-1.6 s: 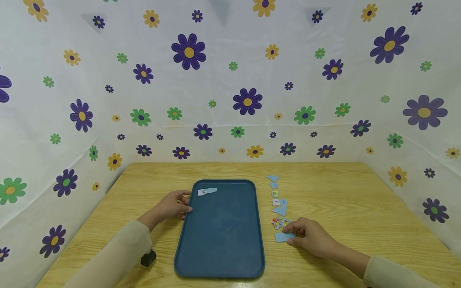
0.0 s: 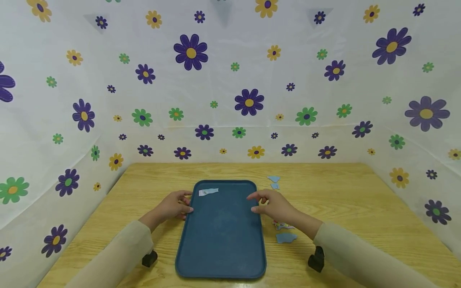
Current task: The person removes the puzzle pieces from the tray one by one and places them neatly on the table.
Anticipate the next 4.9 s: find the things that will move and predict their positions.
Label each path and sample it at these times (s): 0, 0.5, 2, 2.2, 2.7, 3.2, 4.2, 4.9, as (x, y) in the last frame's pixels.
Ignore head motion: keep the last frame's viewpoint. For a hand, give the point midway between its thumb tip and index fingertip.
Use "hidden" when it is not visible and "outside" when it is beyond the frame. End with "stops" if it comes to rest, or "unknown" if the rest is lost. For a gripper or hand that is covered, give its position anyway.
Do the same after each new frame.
light blue and white puzzle piece: (208, 191) (208, 191) (208, 191) (207, 192) (207, 192) (207, 193) (209, 188) (218, 195)
right hand: (250, 202) (231, 191) (211, 187) (211, 188) (210, 191) (210, 191) (212, 187) (222, 194)

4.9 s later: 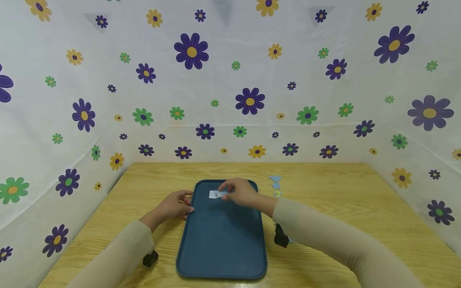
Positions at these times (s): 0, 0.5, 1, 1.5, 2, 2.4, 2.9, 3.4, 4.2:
light blue and white puzzle piece: (218, 194) (241, 199) (256, 208) (271, 224) (286, 236) (289, 246) (290, 250) (290, 250) hidden
right hand: (222, 193) (243, 199) (259, 207) (273, 221) (287, 233) (290, 241) (290, 245) (291, 246) unknown

